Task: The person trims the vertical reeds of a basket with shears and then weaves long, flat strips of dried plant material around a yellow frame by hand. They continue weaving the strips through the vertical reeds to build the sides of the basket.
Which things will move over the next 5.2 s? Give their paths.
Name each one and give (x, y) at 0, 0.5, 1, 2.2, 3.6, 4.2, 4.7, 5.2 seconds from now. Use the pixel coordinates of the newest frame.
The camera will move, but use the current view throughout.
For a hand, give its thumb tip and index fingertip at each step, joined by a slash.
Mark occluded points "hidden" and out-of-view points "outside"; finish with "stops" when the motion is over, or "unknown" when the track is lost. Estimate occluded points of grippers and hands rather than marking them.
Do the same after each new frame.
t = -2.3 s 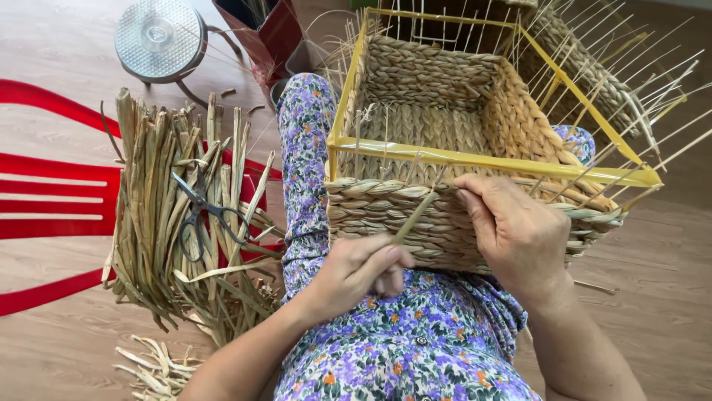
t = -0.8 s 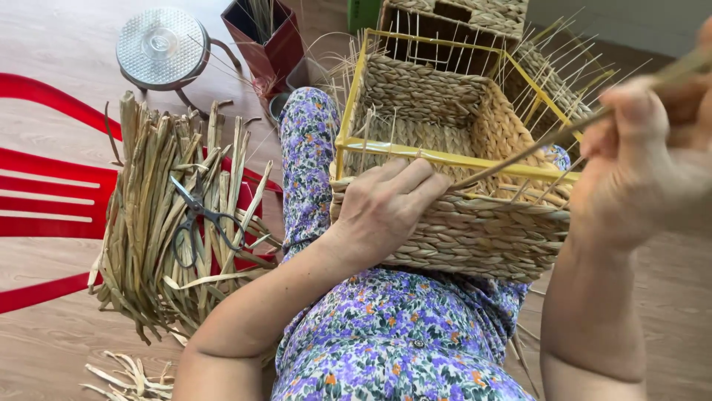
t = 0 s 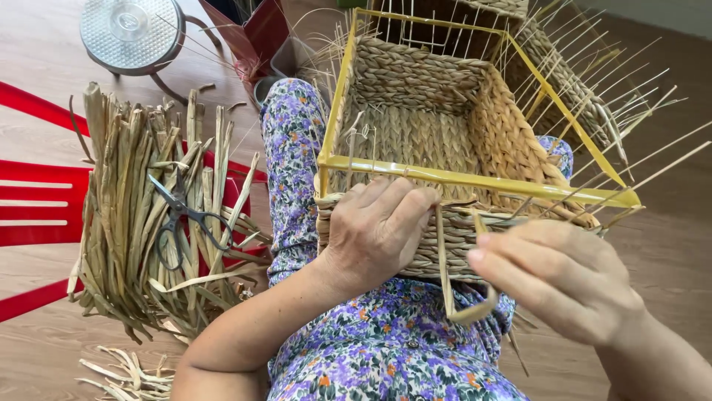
woven basket with yellow frame: (434, 154) (436, 156) (438, 156) (446, 159) (445, 168) (443, 163) (444, 166) (445, 168)
long flat dried plant strip: (473, 314) (491, 239) (488, 110) (468, 161) hidden (455, 262) (488, 148) (481, 199)
left hand: (426, 209)/(431, 193) (431, 209)/(432, 196) (427, 229)/(429, 217) (439, 250)/(449, 233) (437, 216)/(442, 204) (435, 211)/(432, 203) stops
right hand: (484, 265)/(474, 242) (474, 190)/(476, 179) (525, 57)/(524, 63) (521, 135)/(513, 96) unknown

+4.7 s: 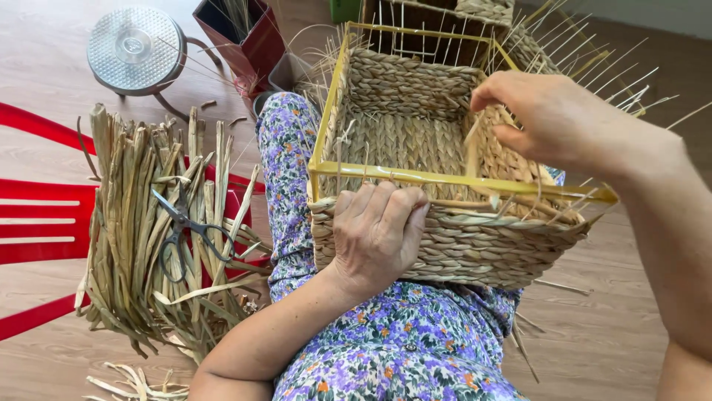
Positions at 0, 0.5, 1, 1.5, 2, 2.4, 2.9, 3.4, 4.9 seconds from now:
long flat dried plant strip: (473, 145) (467, 194) (481, 147) (472, 159) (461, 157) (438, 161) (425, 303) (477, 250) (438, 234)
left hand: (425, 203)/(419, 200) (424, 203)/(418, 202) (422, 231)/(436, 217) (429, 234)/(442, 218) (422, 217)/(434, 198) (416, 222)/(427, 195) (409, 215)/(432, 195) (428, 221)/(433, 203) (408, 211)/(415, 206)
right hand: (500, 128)/(483, 103) (469, 194)/(439, 183) (469, 109)/(458, 119) (444, 146)/(435, 155) (496, 143)/(479, 115) (454, 245)/(444, 218) outside (529, 322)/(504, 297) (426, 173)/(427, 188)

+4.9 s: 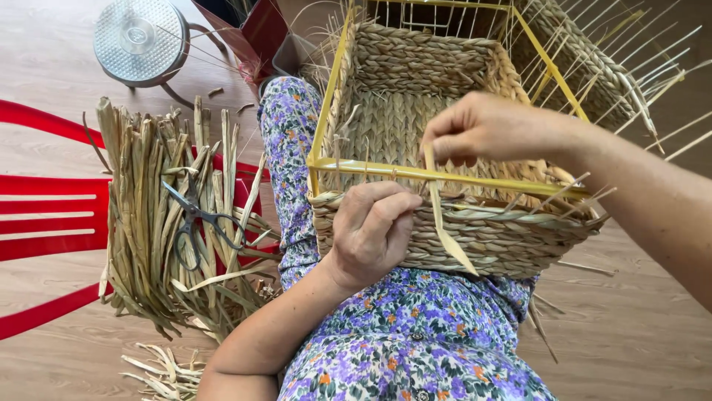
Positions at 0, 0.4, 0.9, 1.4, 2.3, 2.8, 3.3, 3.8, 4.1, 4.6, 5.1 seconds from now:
long flat dried plant strip: (441, 223) (442, 129) (440, 131) (443, 139) (448, 195) (444, 275) (539, 196) (535, 177) (478, 229) (452, 122) (459, 128)
left hand: (406, 202)/(412, 197) (411, 218)/(423, 211) (413, 217)/(441, 203) (414, 219)/(442, 205) (432, 205)/(439, 182) (421, 203)/(435, 182) (417, 210)/(442, 192) (436, 211)/(444, 191) (439, 213)/(432, 199) (423, 232)/(445, 211) (428, 231)/(446, 203)
right hand: (426, 159)/(429, 174) (434, 120)/(430, 113) (441, 97)/(433, 99) (438, 110)/(433, 123) (492, 119)/(483, 89) (497, 291)/(486, 268) (652, 184)/(625, 172) (454, 186)/(422, 168) (438, 184)/(439, 186) (448, 105)/(439, 90) (471, 94)/(462, 79)

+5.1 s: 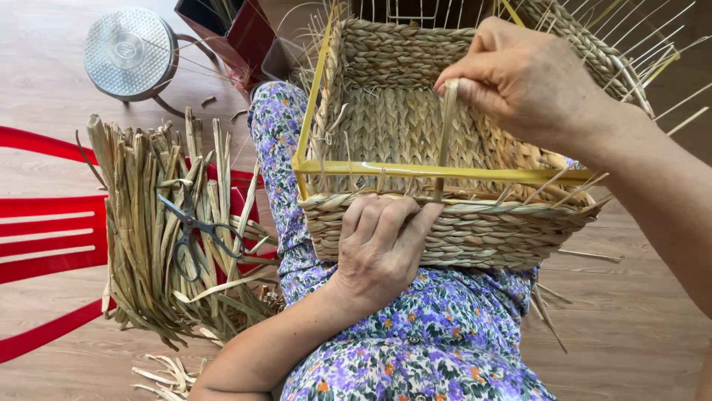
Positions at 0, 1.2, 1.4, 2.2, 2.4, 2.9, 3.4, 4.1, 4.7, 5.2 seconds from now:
long flat dried plant strip: (447, 123) (441, 163) (441, 185) (507, 276) (538, 221) (457, 160) (476, 224) (457, 128) (435, 145) (427, 149)
left hand: (420, 228)/(435, 200) (423, 230)/(436, 210) (430, 219)/(434, 200) (417, 209)/(439, 186) (410, 207)/(439, 187) (424, 219)/(441, 180) (423, 218)/(440, 183) (405, 229)/(427, 210) (406, 221)/(430, 205) (406, 221)/(432, 207)
right hand: (458, 87)/(448, 71) (424, 149)/(425, 173) (441, 165)/(446, 175) (590, 368)/(599, 352) (681, 272)/(674, 263) (458, 142)/(423, 120) (448, 185)/(431, 180) (466, 102)/(448, 52) (440, 114)/(435, 123) (425, 128)/(429, 150)

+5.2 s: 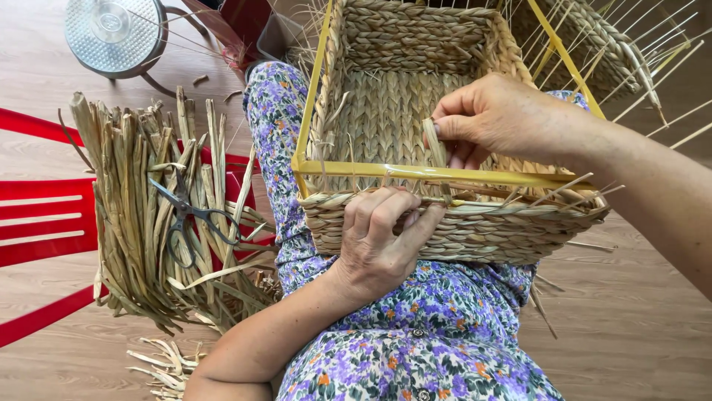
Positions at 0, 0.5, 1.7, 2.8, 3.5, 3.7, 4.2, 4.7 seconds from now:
woven basket with yellow frame: (425, 136) (424, 135) (422, 136) (435, 146) (427, 151) stops
long flat dried plant strip: (434, 143) (450, 146) (447, 170) (547, 248) (525, 189) (500, 225) (465, 134) (458, 153)
left hand: (412, 218)/(440, 205) (412, 219)/(441, 205) (430, 219)/(442, 206) (420, 219)/(452, 189) (434, 227)/(455, 195) (441, 225)/(457, 198) (419, 243)/(437, 229) (431, 244)/(468, 213)
right hand: (432, 121)/(435, 144) (432, 151)/(421, 161) (433, 190)/(428, 194) (618, 260)/(618, 260) (474, 193)/(448, 182) (472, 191)/(463, 189) (460, 155)/(459, 149) (465, 139)/(456, 133)

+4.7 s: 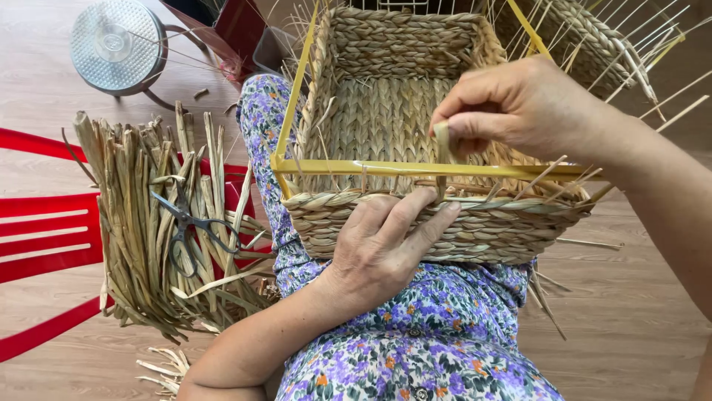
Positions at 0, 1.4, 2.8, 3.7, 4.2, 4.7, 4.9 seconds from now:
long flat dried plant strip: (443, 145) (453, 207) (516, 191) (441, 129) (454, 128) (457, 162) (457, 160)
left hand: (419, 235)/(452, 202) (440, 204)/(436, 187) (415, 219)/(448, 199) (426, 219)/(435, 206) (431, 226)/(463, 211) (434, 226)/(464, 200) (434, 225)/(464, 200)
right hand: (448, 130)/(440, 125) (494, 136)/(480, 97) (584, 184)/(573, 177) (450, 155)/(460, 153) (481, 152)/(438, 142) (460, 151)/(444, 149) (455, 151)/(444, 155)

